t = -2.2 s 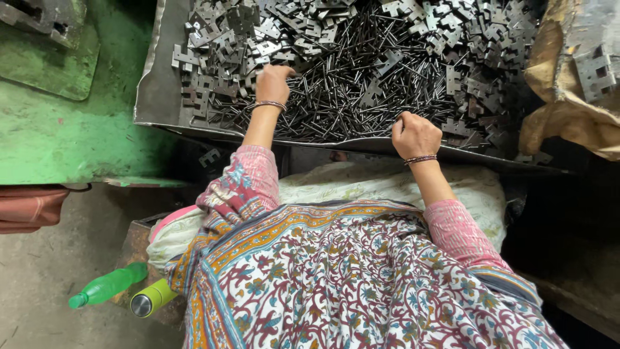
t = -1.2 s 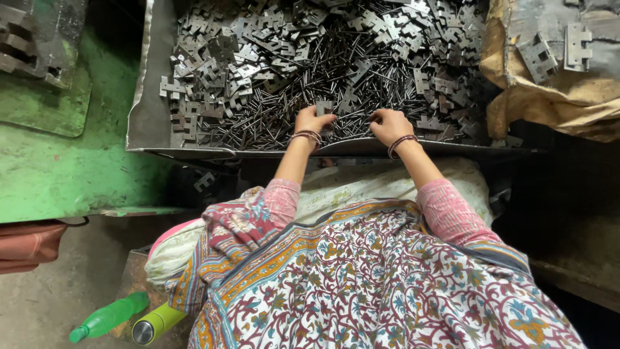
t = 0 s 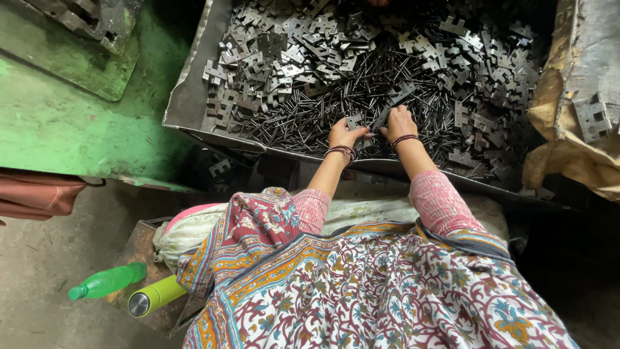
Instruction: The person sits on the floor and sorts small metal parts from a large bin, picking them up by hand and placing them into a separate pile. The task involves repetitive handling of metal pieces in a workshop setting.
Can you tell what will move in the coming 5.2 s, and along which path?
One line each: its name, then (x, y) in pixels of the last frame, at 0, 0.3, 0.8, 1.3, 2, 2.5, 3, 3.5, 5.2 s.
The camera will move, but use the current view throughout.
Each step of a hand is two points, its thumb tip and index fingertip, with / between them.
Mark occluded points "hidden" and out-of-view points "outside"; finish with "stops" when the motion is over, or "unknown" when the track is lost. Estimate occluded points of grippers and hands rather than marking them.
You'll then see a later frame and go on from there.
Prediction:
notched metal hinge leaf: (382, 117) (382, 117) hidden hidden (385, 119) (389, 118) (360, 140) (361, 140) hidden
left hand: (365, 129)/(362, 120) (366, 130)/(361, 119) (367, 130)/(363, 120) (365, 130)/(362, 121) (358, 129)/(355, 115) (355, 132)/(353, 115) (348, 118)/(357, 119) (356, 129)/(356, 117) (363, 131)/(369, 126)
right hand: (382, 131)/(393, 115) (385, 131)/(393, 113) (372, 119)/(371, 113) (371, 119)/(370, 114) (385, 133)/(398, 115) (390, 130)/(402, 114) (370, 147)/(367, 121) (362, 145)/(365, 119) (549, 82)/(550, 71)

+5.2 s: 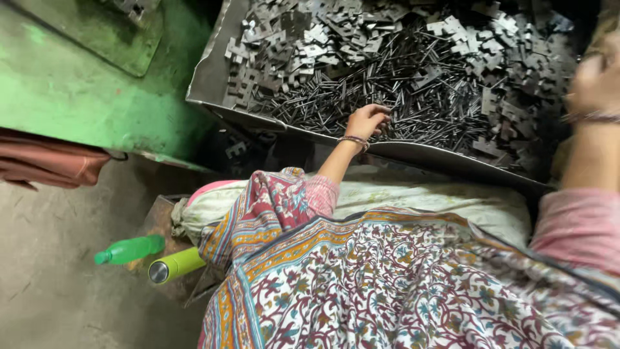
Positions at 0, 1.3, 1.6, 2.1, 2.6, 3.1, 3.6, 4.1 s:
gray metal hinge: hidden (326, 63) (341, 81) (360, 90) (382, 99) (406, 110) (401, 116) (397, 116)
left hand: (381, 113)/(387, 109) (312, 65)/(318, 57) (332, 86)/(341, 79) (346, 99)/(349, 90) (379, 84)/(373, 87) (405, 108)/(409, 107) (395, 113)/(399, 108) (394, 114)/(398, 106)
right hand: (588, 61)/(589, 48) (428, 123)/(428, 124) (428, 123)/(429, 123) (428, 122)/(429, 124) (427, 123)/(429, 124) (423, 122)/(426, 123) (420, 113)/(425, 113) (441, 95)/(442, 95)

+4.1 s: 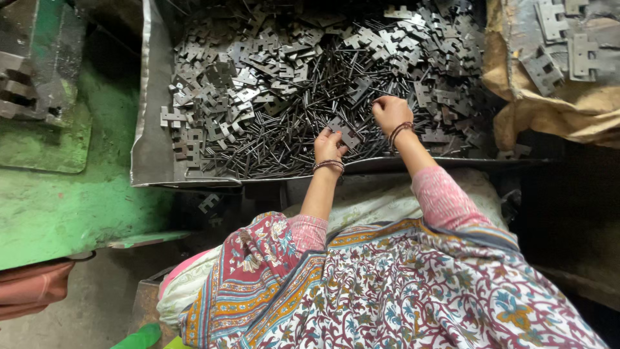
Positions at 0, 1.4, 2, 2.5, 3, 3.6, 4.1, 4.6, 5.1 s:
gray metal hinge: (343, 133) (339, 121) (340, 123) (343, 121) (432, 87) hidden hidden hidden hidden
left hand: (339, 132)/(340, 124) (340, 129)/(342, 124) (339, 126)/(342, 120) (339, 126)/(340, 118) (343, 123)/(349, 115) (351, 128)/(358, 126) (357, 133)/(359, 127) (347, 132)/(343, 124) (256, 169)/(244, 167)
right hand: (375, 104)/(376, 103) (344, 139)/(344, 133) (349, 145)/(348, 129) (351, 144)/(350, 128) (434, 110)/(436, 95) (616, 32)/(615, 19) (438, 105)/(430, 100) (451, 109)/(463, 98) (421, 106)/(425, 94)

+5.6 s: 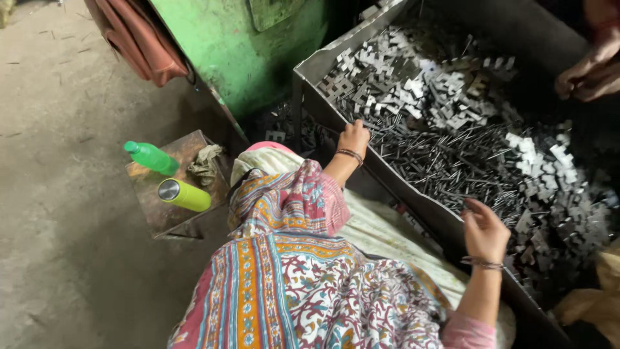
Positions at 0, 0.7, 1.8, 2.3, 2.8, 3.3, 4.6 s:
U-shaped metal rod: hidden hidden hidden (520, 221) (536, 224) (553, 237) (554, 247)
left hand: (360, 139)/(360, 138) (344, 131)/(336, 112) (455, 140)/(478, 136) (469, 228)/(492, 230) (436, 174)/(437, 168) stops
right hand: (465, 212)/(470, 201) (402, 226)/(400, 213) (444, 207)/(431, 192) (509, 236)/(515, 221) (509, 247)/(558, 230) (539, 237)/(567, 255) (528, 250)/(562, 265)

